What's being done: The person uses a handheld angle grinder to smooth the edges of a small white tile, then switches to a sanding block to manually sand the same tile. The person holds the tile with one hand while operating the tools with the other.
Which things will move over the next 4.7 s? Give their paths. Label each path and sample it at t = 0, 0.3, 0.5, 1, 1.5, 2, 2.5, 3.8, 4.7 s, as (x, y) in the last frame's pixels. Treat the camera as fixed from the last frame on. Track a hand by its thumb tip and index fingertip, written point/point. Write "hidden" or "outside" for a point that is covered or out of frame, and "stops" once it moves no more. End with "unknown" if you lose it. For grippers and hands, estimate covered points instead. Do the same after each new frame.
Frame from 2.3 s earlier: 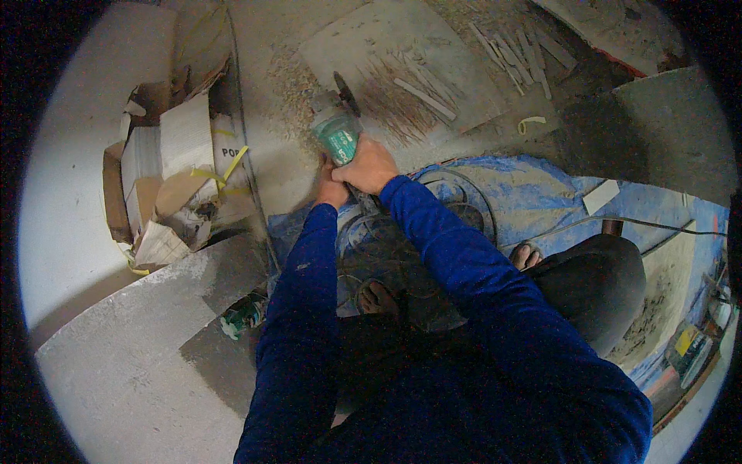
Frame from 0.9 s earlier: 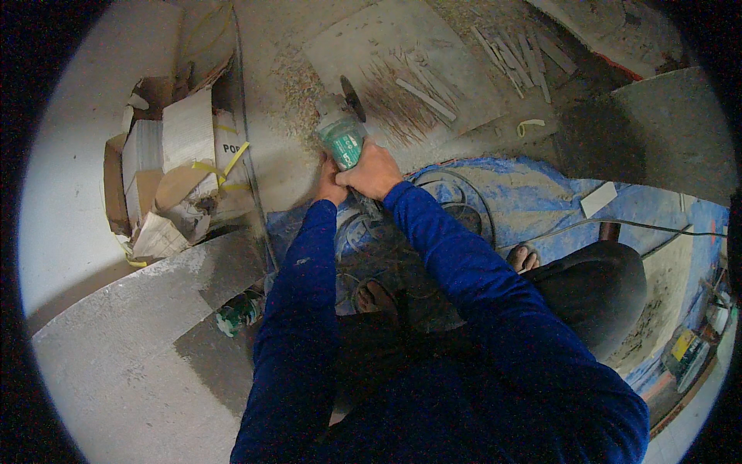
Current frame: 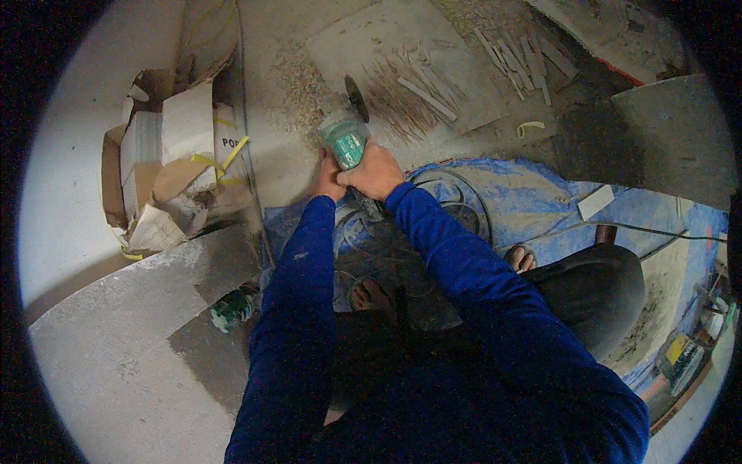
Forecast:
green angle grinder: (348, 146) (349, 147) (349, 148) (350, 150) (351, 151) (353, 154) (353, 155) (355, 158) (357, 161)
left hand: (355, 163)/(346, 145) (355, 165)/(349, 145) (357, 165)/(352, 145) (359, 167)/(351, 143) (362, 178)/(345, 140) (361, 174)/(347, 143) (354, 161)/(346, 142) (347, 157)/(341, 141) (350, 155)/(347, 140)
right hand: (341, 179)/(365, 154) (342, 180)/(366, 155) (342, 180)/(366, 155) (342, 183)/(368, 154) (345, 186)/(369, 155) (346, 187)/(370, 159) (346, 188)/(370, 161) (349, 193)/(374, 165) (350, 195)/(373, 168)

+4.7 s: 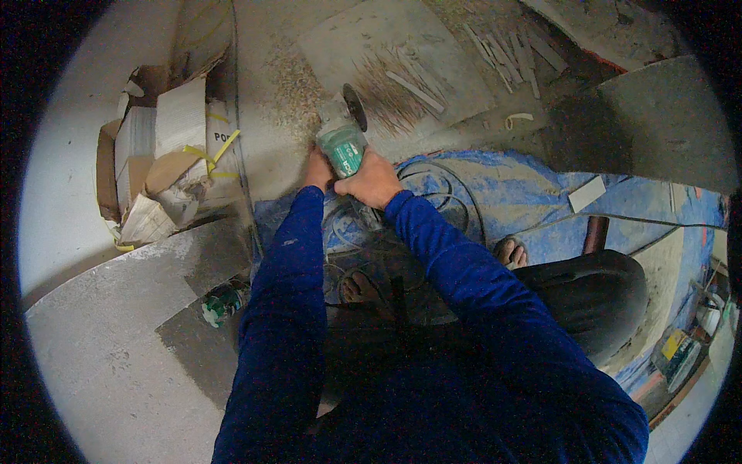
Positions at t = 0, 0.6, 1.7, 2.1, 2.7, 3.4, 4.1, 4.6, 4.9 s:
green angle grinder: (345, 153) (346, 155) (349, 158) (352, 163) (350, 161) (350, 163) stops
left hand: (340, 150)/(337, 136) (340, 152)/(336, 136) (344, 152)/(333, 129) (342, 151)/(324, 126) (341, 153)/(331, 127) (342, 152)/(333, 129) (341, 152)/(334, 132) (340, 152)/(325, 128) (343, 153)/(323, 127)
right hand: (338, 187)/(362, 161) (339, 188)/(364, 163) (344, 192)/(367, 168) (344, 199)/(366, 169) (344, 196)/(366, 169) (344, 196)/(368, 171) stops

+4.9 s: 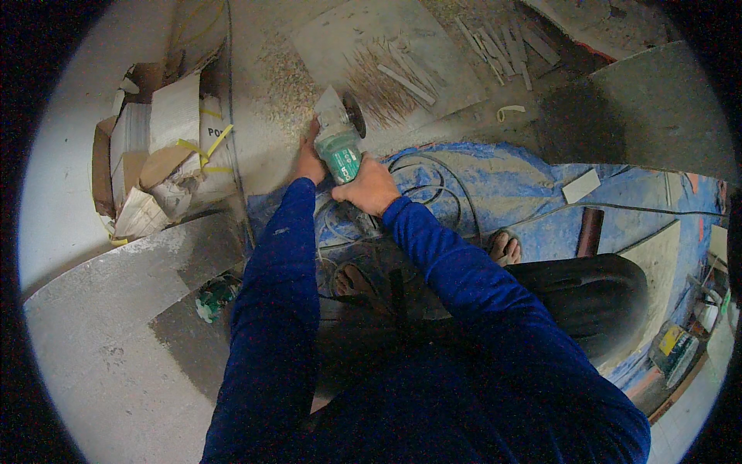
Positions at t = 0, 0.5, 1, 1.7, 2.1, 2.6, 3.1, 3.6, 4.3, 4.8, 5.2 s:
green angle grinder: (342, 160) (343, 162) (344, 162) (423, 100) (396, 92) (422, 75) (454, 59) stops
small white tile: (328, 109) (329, 109) (329, 108) (340, 125) (331, 112) (331, 112) (339, 118) (335, 114) (396, 113) (397, 120) (383, 113)
left hand: (335, 147)/(316, 121) (334, 144)/(316, 119) (335, 147)/(315, 121) (339, 144)/(318, 130) (378, 94)/(394, 104) (385, 82)/(388, 87) (354, 130)/(312, 134) (369, 129)/(331, 129) (372, 169)/(416, 140) (399, 178)/(401, 127) (413, 151)/(369, 108)
right hand: (334, 194)/(361, 168) (336, 196)/(362, 170) (335, 195)/(363, 170) (403, 122)/(430, 109) (376, 121)/(408, 104) (409, 99)/(433, 85) (451, 86)/(475, 62) (470, 109)/(495, 92) (382, 141)/(415, 97) (395, 116)/(407, 99) (418, 107)/(392, 112)

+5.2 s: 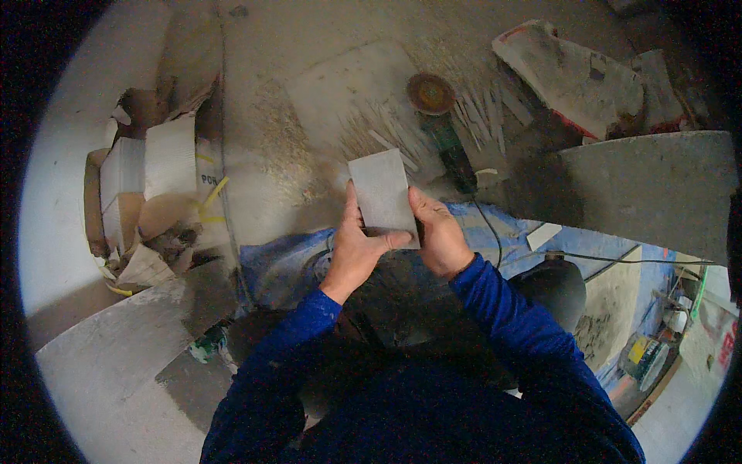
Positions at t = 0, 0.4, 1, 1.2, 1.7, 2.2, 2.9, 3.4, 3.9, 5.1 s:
small white tile: (384, 198) (385, 202) (389, 208) (380, 202) (324, 215) (358, 197) (309, 191) (321, 193) (317, 188) (345, 193)
maroon sandpaper sanding block: (554, 256) (554, 256) (554, 256) (553, 258) (550, 263) (573, 301) (400, 158) (385, 167) (366, 190) (429, 158)
left hand: (406, 229)/(365, 182) (371, 196)/(370, 203) (358, 190)/(376, 188) (345, 187)/(374, 182) (310, 224)/(307, 200) (331, 187)/(361, 177) (299, 177)/(322, 161) (329, 174)/(339, 165) (357, 184)/(348, 165) (338, 177)/(353, 168)
right hand: (412, 190)/(387, 189) (428, 179)/(389, 190) (416, 194)/(404, 199) (515, 239)/(512, 214) (545, 267)/(563, 267) (575, 315)/(577, 305) (432, 145)/(399, 141) (394, 173)/(403, 126) (389, 179)/(376, 154) (419, 201)/(432, 142)

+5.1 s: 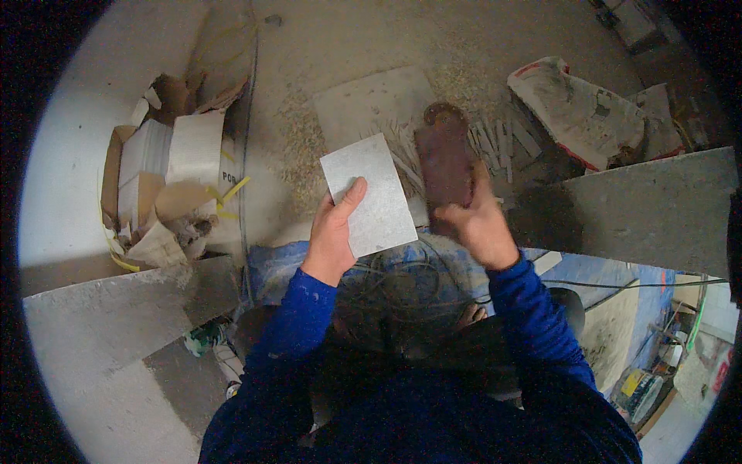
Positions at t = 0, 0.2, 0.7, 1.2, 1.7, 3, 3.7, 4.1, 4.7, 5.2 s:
small white tile: (369, 195) (373, 196) (384, 201) (375, 206) (401, 228) (362, 217) (355, 203) (351, 196) (346, 197) (395, 236)
maroon sandpaper sanding block: (445, 174) (413, 187) (420, 187) (408, 187) (423, 153) (385, 209) (407, 187) (407, 199) (375, 233) (416, 201)
left hand: (362, 181)/(375, 176) (373, 182)/(378, 173) (387, 191)/(387, 179) (386, 195)/(389, 185) (407, 223)/(411, 213) (355, 186)/(369, 194) (337, 180)/(361, 177) (335, 175)/(353, 171) (335, 176)/(352, 174) (381, 200)/(390, 200)
right hand: (434, 210)/(449, 160) (413, 210)/(420, 164) (426, 174)/(409, 159) (412, 188)/(418, 155) (436, 160)/(416, 154) (386, 207)/(403, 165) (402, 193)/(418, 159) (395, 200)/(410, 179) (366, 231)/(381, 177) (402, 182)/(420, 145)

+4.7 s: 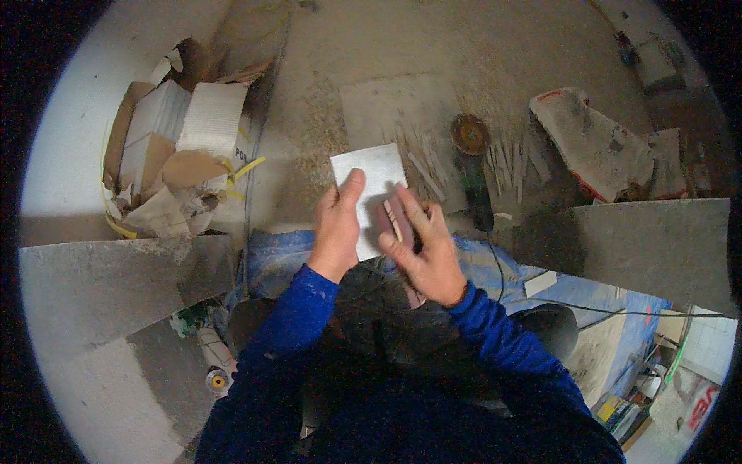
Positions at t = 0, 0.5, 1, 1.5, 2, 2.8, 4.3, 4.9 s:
small white tile: (370, 197) (413, 244) (377, 213) (375, 208) (380, 212) (359, 203) (379, 205) (393, 220)
maroon sandpaper sanding block: (397, 238) (438, 211) (439, 207) (445, 205) (445, 214) (427, 212) (444, 214) (426, 199)
left hand: (364, 174)/(377, 176) (406, 206)/(411, 207) (377, 187)/(380, 187) (373, 190)/(378, 182) (370, 192)/(384, 184) (334, 181)/(363, 178) (361, 178)/(398, 173) (386, 194)/(396, 189)
right hand: (389, 234)/(409, 183) (430, 191)/(448, 157) (456, 181)/(462, 159) (473, 183)/(456, 173) (469, 198)/(449, 176) (426, 216)/(462, 164) (447, 197)/(431, 176) (402, 226)/(438, 167)

